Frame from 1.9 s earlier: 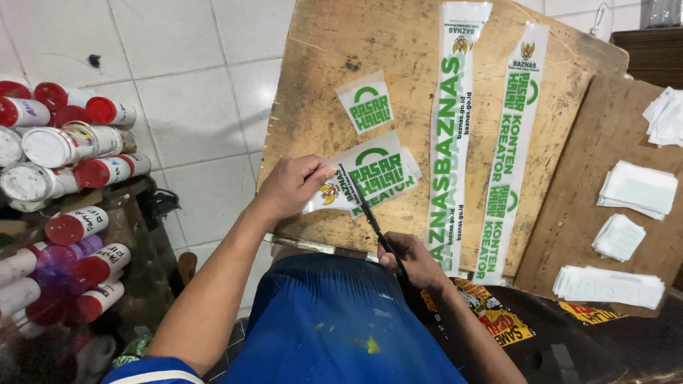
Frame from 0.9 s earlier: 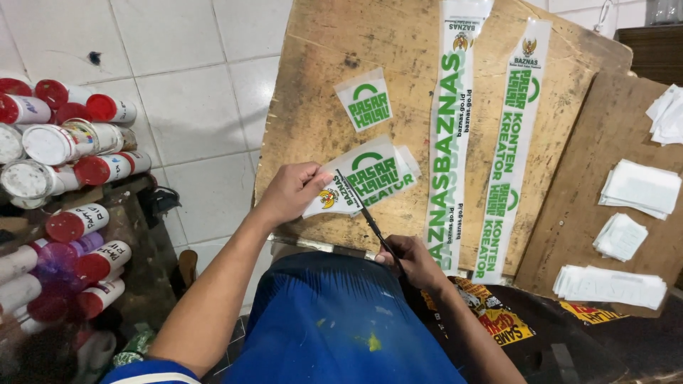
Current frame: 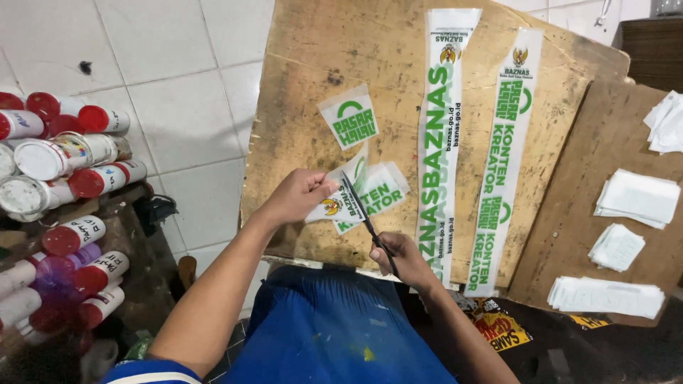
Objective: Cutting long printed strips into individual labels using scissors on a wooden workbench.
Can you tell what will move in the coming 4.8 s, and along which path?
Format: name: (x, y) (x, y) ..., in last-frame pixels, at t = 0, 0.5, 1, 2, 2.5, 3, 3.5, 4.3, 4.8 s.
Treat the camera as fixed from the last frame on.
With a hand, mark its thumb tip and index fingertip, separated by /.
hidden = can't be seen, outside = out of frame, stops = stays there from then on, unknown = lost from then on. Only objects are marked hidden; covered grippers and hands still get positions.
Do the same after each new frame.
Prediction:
black scissors: (369, 224) (357, 161) (343, 163) (287, 205) stops
small BAZNAS emblem label: (333, 204) (325, 138) (310, 162) (355, 250) (601, 197) outside outside stops
KONTEN KREATOR labels: (376, 196) (376, 196) (376, 196) (376, 196) (376, 196) (376, 196) (374, 199) (387, 235) (495, 261)
left hand: (336, 188)/(322, 201) (325, 126)/(323, 133) (304, 147)/(302, 160) (352, 228)/(345, 241) (378, 211)/(372, 181) (354, 228)/(333, 184) (357, 230)/(346, 193) (359, 209)/(356, 231) (481, 247)/(468, 254)
right hand: (366, 249)/(372, 258) (354, 175)/(365, 189) (336, 194)/(345, 195) (359, 270)/(358, 257) (599, 207)/(602, 218) outside (405, 222)/(404, 193) (414, 239)/(409, 234) (505, 262)/(508, 247)

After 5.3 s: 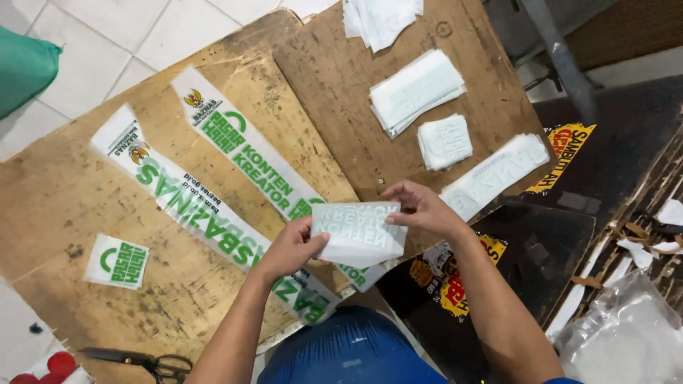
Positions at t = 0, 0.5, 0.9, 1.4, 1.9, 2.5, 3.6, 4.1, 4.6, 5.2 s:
small green PASAR logo labels: (117, 261) (117, 261) (117, 261) (117, 261) (128, 260) (205, 283) (446, 144) stops
KONTEN KREATOR labels: (357, 233) (357, 194) (427, 82) (413, 82) stops
left hand: (333, 238)/(332, 239) (313, 208)/(303, 183) (252, 260)/(251, 246) (142, 295)/(126, 289) (144, 282)/(103, 263) (152, 298)/(188, 311) (259, 298)/(258, 286) (253, 306)/(251, 293) (146, 176)/(115, 156) (137, 160)/(121, 153)
right hand: (384, 221)/(384, 197) (376, 200)/(377, 192) (428, 99)/(433, 102) (355, 145)/(362, 137) (173, 303)/(172, 287) (211, 275)/(215, 269) (421, 195)/(431, 180) (285, 312)/(294, 269) (291, 304)/(299, 265) (296, 307)/(296, 267)

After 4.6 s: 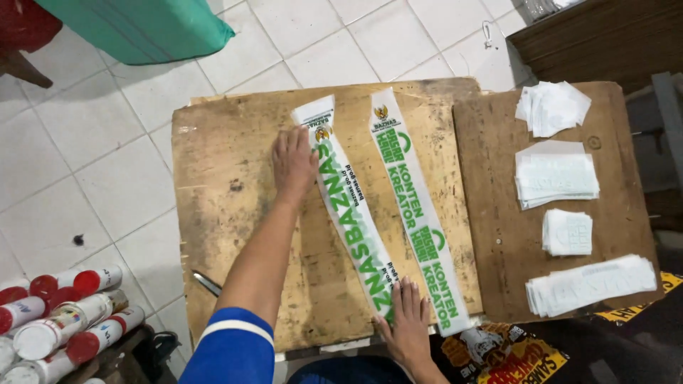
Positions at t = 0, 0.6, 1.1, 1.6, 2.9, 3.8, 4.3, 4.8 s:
long BAZNAS printed strip: (352, 224) (347, 215) (347, 216) (349, 219) (350, 250) (263, 238) stops
left hand: (319, 152)/(306, 128) (316, 137)/(312, 127) (318, 135)/(308, 109) (327, 139)/(324, 119) (218, 343)/(222, 339) (139, 256)/(142, 257) (142, 251)/(145, 260) (142, 252)/(143, 257)

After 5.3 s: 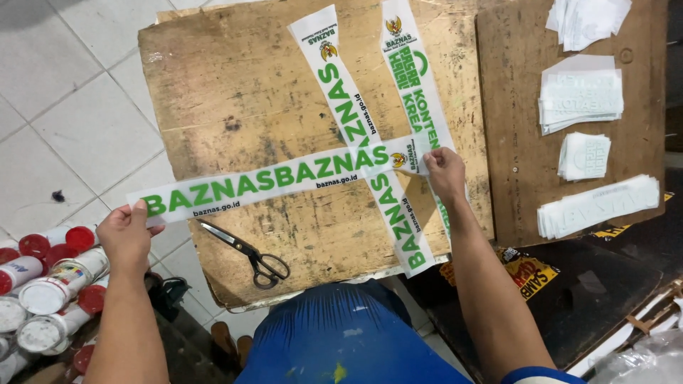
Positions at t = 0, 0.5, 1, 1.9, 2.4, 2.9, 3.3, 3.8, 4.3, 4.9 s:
black scissors: (251, 253) (251, 253) (251, 253) (251, 253) (251, 253) (265, 247) (304, 289) (299, 304) (316, 290) (328, 278)
long BAZNAS printed strip: (275, 177) (284, 177) (256, 207) (226, 310) (175, 309) (153, 325) (176, 318) (239, 309) (250, 308) (253, 305)
left hand: (142, 202)/(147, 209) (128, 207)/(134, 211) (75, 276)/(81, 284) (143, 340)/(116, 319) (155, 298)/(163, 316) (132, 306)/(147, 322) (169, 291)/(153, 320) (242, 280)/(226, 299) (252, 276)/(244, 298) (260, 269)/(252, 293)
right hand: (427, 155)/(426, 159) (453, 149)/(456, 149) (467, 147)/(470, 142) (342, 229)/(340, 216) (240, 217)/(231, 193) (278, 264)/(281, 257) (320, 339)/(326, 320) (318, 372)/(316, 328) (329, 352)/(331, 317) (332, 321)/(343, 305)

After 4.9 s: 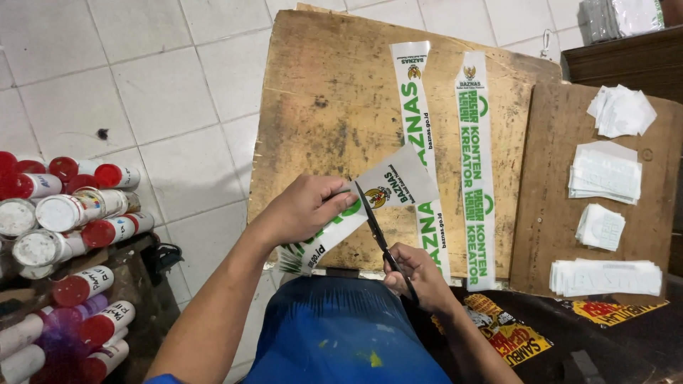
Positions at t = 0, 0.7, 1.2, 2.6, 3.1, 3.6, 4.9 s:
black scissors: (381, 240) (375, 225) (348, 223) stops
long BAZNAS printed strip: (333, 224) (314, 218) (279, 225) (320, 219) (322, 219) (324, 219) (335, 194)
small BAZNAS emblem label: hidden (382, 178) (369, 167) (628, 115) (618, 122) (608, 117) (608, 117)
left hand: (350, 195)/(336, 214) (354, 196)/(336, 203) (304, 196)/(297, 208) (324, 203)/(323, 219) unknown
right hand: (380, 274)/(387, 268) (373, 245)/(378, 251) (363, 254)/(362, 238) (637, 122)/(640, 125) (623, 121)/(630, 134) (645, 127)/(657, 142) (416, 158)/(418, 158)

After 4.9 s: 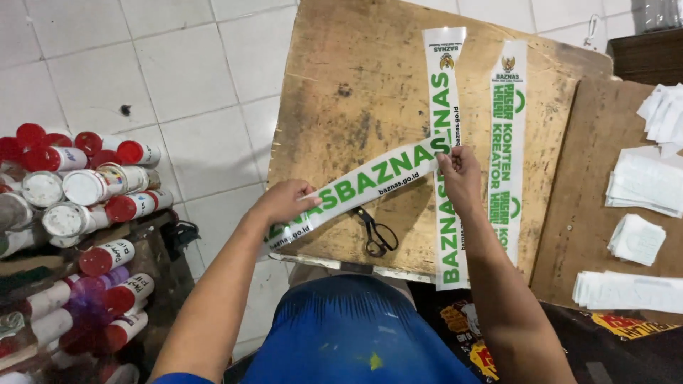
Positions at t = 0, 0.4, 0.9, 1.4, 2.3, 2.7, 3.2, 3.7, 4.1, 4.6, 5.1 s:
black scissors: (369, 225) (369, 225) (369, 223) (374, 242) (375, 244) (364, 230) (359, 224) stops
long BAZNAS printed strip: (354, 189) (356, 177) (357, 175) (353, 176) (351, 175) (348, 181) (346, 185) stops
left hand: (321, 203)/(314, 201) (329, 180)/(323, 180) (329, 180)/(327, 179) (332, 177)/(331, 179) (330, 174)/(329, 179) (330, 179)/(328, 183) (329, 180)/(327, 184) (332, 180)/(328, 184) (331, 181)/(329, 185) (329, 182)/(328, 186) (328, 186)/(327, 190)
right hand: (443, 155)/(446, 155) (402, 209)/(407, 194) (378, 254)/(384, 245) (375, 278)/(379, 270) (376, 264)/(381, 273) (370, 241)/(366, 259) (365, 237)/(360, 256) (360, 236)/(357, 253) (357, 236)/(360, 257) (356, 238)/(365, 255) (357, 240)/(368, 254)

